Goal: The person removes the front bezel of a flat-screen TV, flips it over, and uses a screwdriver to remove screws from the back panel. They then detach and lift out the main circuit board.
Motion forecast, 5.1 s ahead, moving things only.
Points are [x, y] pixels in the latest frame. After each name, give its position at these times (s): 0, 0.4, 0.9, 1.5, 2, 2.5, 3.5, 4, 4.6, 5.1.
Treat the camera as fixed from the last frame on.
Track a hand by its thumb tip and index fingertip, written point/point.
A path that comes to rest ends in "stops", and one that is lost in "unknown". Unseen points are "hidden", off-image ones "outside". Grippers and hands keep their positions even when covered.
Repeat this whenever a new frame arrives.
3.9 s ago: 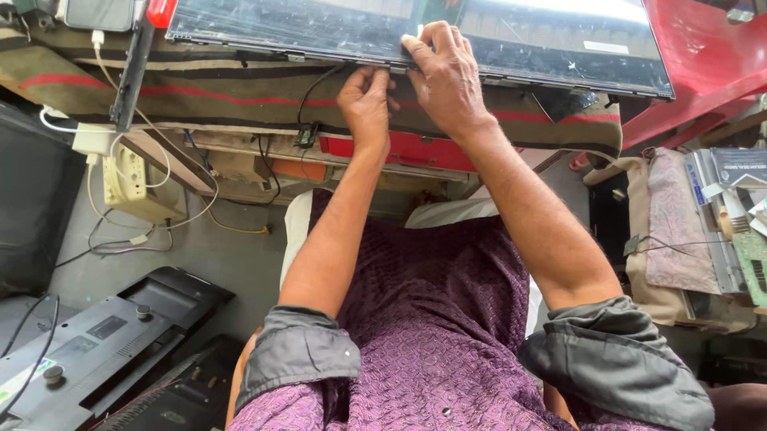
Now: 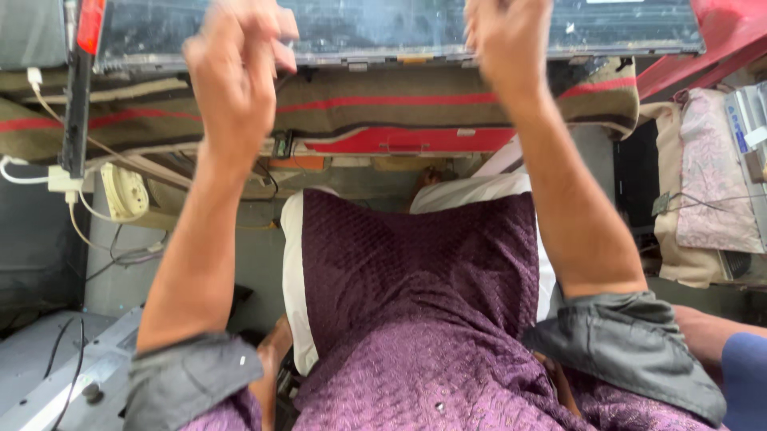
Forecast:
flat-screen TV panel: [389, 24] [389, 24] [389, 24] [389, 24] [389, 24] [389, 24] outside outside outside outside
small scrap of beige tape: hidden [386, 94] [405, 123] [424, 153] [280, 362] stops
narrow circuit board strip with yellow ribbon: [415, 59] [415, 59] [415, 59] [415, 59] [415, 59] [415, 59] [415, 59] [415, 59] [405, 5] [408, 16]
left hand: [259, 29]/[269, 33] [327, 120]/[325, 119] [346, 128]/[333, 136] [357, 138]/[355, 131] [343, 146]/[353, 127] [252, 83]/[253, 41] [224, 67]/[250, 26] [209, 7]/outside [227, 10]/outside [226, 10]/outside

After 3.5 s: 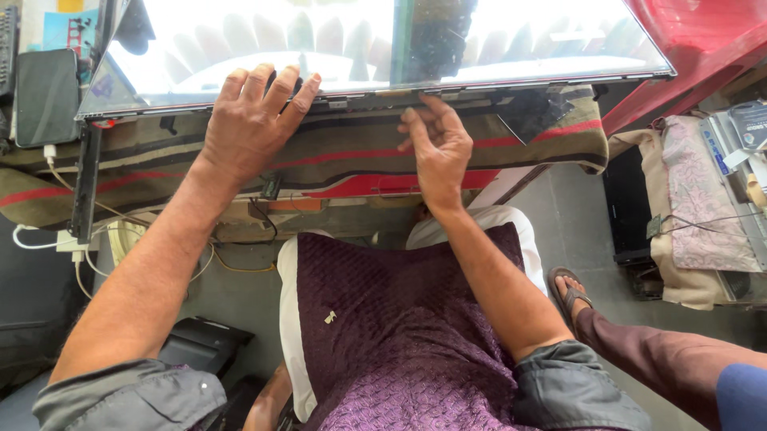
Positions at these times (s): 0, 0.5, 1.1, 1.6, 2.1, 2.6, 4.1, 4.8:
flat-screen TV panel: [372, 42] [373, 15] [380, 18] [385, 24] [386, 32] [383, 42] [374, 50] [374, 50]
narrow circuit board strip with yellow ribbon: [398, 96] [398, 96] [408, 53] [410, 59] [407, 77] [401, 95] [394, 97] [388, 84]
left hand: [291, 100]/[312, 74] [289, 64]/[306, 33] [296, 66]/[313, 34] [296, 65]/[314, 35] [303, 83]/[315, 52] [292, 93]/[312, 57] [333, 113]/[339, 112] [326, 97]/[334, 97]
right hand: [410, 114]/[419, 94] [408, 81]/[423, 58] [434, 60]/[430, 55] [444, 57]/[436, 63] [437, 78]/[433, 78] [429, 96]/[424, 94] [437, 106]/[464, 92] [441, 90]/[447, 83]

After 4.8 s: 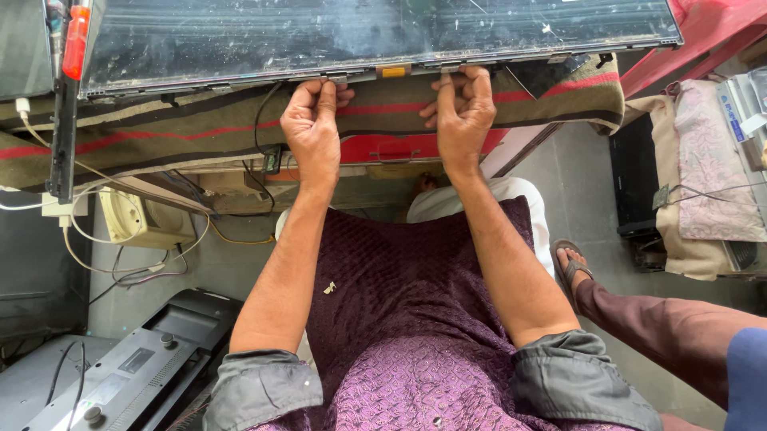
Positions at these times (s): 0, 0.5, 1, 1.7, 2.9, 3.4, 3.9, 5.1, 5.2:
narrow circuit board strip with yellow ribbon: [393, 74] [397, 79] [397, 87] [393, 93] [404, 88] [411, 83] [414, 82] [427, 72] [426, 72]
left hand: [331, 84]/[339, 84] [334, 90]/[338, 86] [334, 98]/[336, 89] [337, 104]/[337, 97] [352, 99]/[349, 93] [353, 89]/[356, 89] [359, 88]/[367, 86] [373, 85]/[371, 77] [372, 84]/[370, 77]
right hand: [446, 77]/[452, 69] [457, 82]/[457, 77] [459, 92]/[463, 84] [452, 95]/[455, 89] [461, 87]/[457, 80] [453, 82]/[449, 84] [456, 81]/[448, 85] [466, 67]/[456, 69] [465, 68]/[455, 68]

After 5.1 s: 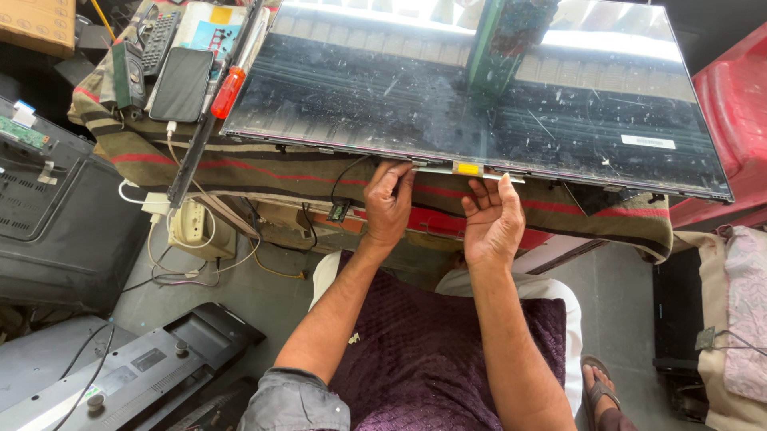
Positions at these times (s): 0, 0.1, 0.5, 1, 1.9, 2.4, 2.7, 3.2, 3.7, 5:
flat-screen TV panel: [475, 81] [475, 81] [475, 81] [475, 81] [457, 115] [460, 110] [460, 97] [464, 85] [463, 94] [445, 91]
narrow circuit board strip with yellow ribbon: [467, 172] [466, 172] [461, 171] [463, 165] [462, 169] [469, 148] [475, 119] [466, 83] hidden [493, 102]
left hand: [412, 170]/[412, 162] [411, 169]/[411, 162] [405, 167]/[406, 164] [407, 162]/[409, 161] [374, 147]/[396, 128] [376, 137]/[395, 116] [372, 111]/[393, 90] [370, 82]/[386, 69] [373, 85]/[388, 71] [382, 96]/[408, 77]
right hand: [508, 178]/[497, 177] [506, 179]/[496, 176] [494, 184]/[489, 173] [476, 180]/[484, 168] [468, 175]/[462, 169] [472, 164]/[470, 162] [471, 139]/[476, 136] [483, 101]/[493, 95] [487, 133]/[494, 126] [473, 124]/[477, 110]

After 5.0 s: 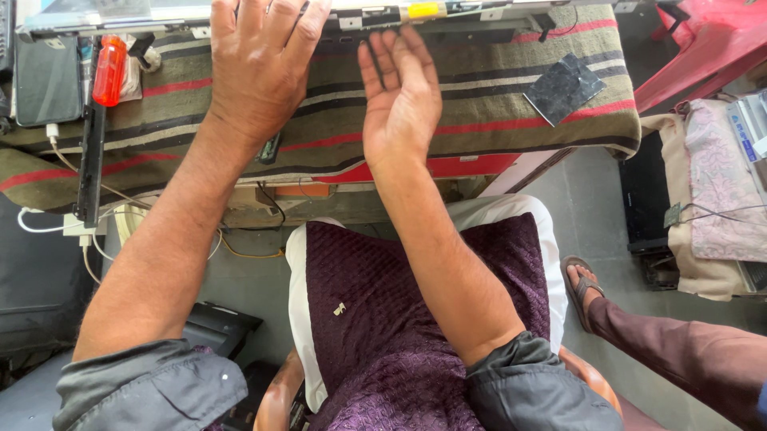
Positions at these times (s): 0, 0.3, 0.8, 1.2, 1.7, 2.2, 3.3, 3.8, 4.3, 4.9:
flat-screen TV panel: [360, 10] [401, 21] [397, 36] [399, 34] [400, 37] [398, 42] [394, 37] [394, 37] [385, 13] outside
narrow circuit board strip with yellow ribbon: [422, 13] [422, 60] [420, 83] [420, 83] [421, 83] [421, 97] [417, 103] [412, 84] stops
left hand: [292, 33]/[314, 1] [311, 71]/[326, 43] [311, 88]/[330, 65] [309, 87]/[332, 64] [313, 89]/[333, 64] [328, 108]/[331, 77] [327, 126]/[314, 117] [329, 119]/[320, 115] [284, 106]/[273, 76] [272, 89]/[278, 60]
right hand: [405, 45]/[407, 27] [445, 81]/[444, 68] [456, 84]/[443, 83] [455, 85]/[442, 87] [456, 86]/[444, 82] [490, 102]/[477, 97] [478, 110]/[479, 97] [480, 111]/[497, 98] [477, 101]/[491, 53] [490, 84]/[487, 55]

